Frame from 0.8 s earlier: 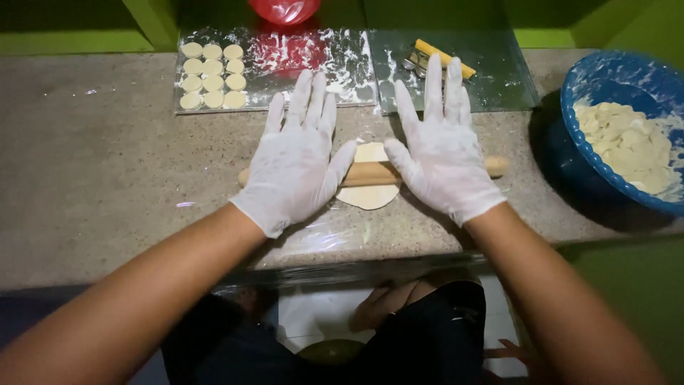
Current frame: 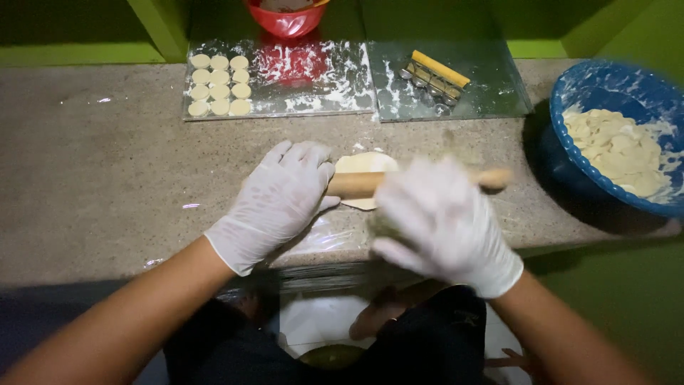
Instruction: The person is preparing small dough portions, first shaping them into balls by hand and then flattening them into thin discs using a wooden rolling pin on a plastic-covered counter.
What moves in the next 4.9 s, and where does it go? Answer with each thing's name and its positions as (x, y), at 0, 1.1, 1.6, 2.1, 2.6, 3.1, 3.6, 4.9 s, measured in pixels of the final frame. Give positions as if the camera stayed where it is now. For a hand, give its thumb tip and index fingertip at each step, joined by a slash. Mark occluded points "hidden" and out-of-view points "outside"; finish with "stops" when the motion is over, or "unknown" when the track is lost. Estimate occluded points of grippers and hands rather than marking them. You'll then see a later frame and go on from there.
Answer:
wooden rolling pin: (383, 184) (345, 144) (355, 166) (330, 148) (327, 136) (331, 143) (342, 152) (371, 165)
flattened dough disc: (366, 176) (406, 144) (374, 175) (374, 144) (370, 155) (425, 146) (365, 184) (364, 190)
left hand: (338, 204)/(325, 176) (289, 221)/(274, 240) (295, 235)/(273, 255) (281, 223)/(272, 243) (276, 214)/(284, 236) (278, 217)/(284, 242) (289, 225)/(282, 242) (337, 138)/(314, 89)
right hand: (374, 243)/(383, 190) (403, 144)/(405, 127) (396, 167)/(388, 160) (386, 129)/(382, 136) (383, 147)/(380, 141) (434, 141)/(432, 129) (382, 175)/(379, 161) (386, 140)/(401, 97)

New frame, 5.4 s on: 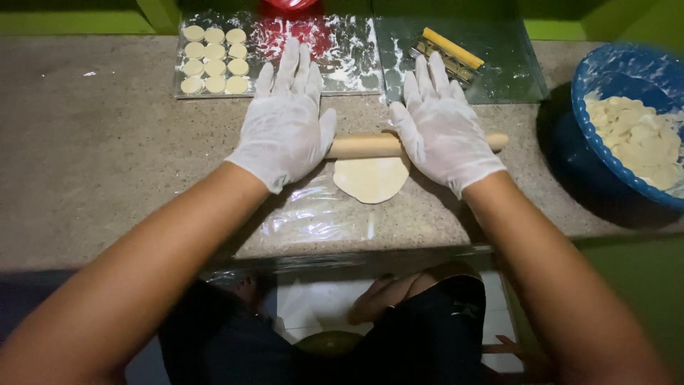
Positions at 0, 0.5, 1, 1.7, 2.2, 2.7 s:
wooden rolling pin: (378, 145) (380, 160) (375, 144) (381, 198) (379, 202) (372, 155)
left hand: (335, 113)/(317, 63) (338, 130)/(320, 80) (334, 98)/(305, 51) (327, 214)/(317, 157) (331, 222)/(315, 160) (329, 112)/(297, 65)
right hand: (395, 106)/(408, 71) (397, 137)/(413, 88) (389, 108)/(406, 59) (406, 245)/(420, 170) (408, 251)/(417, 176) (386, 127)/(404, 79)

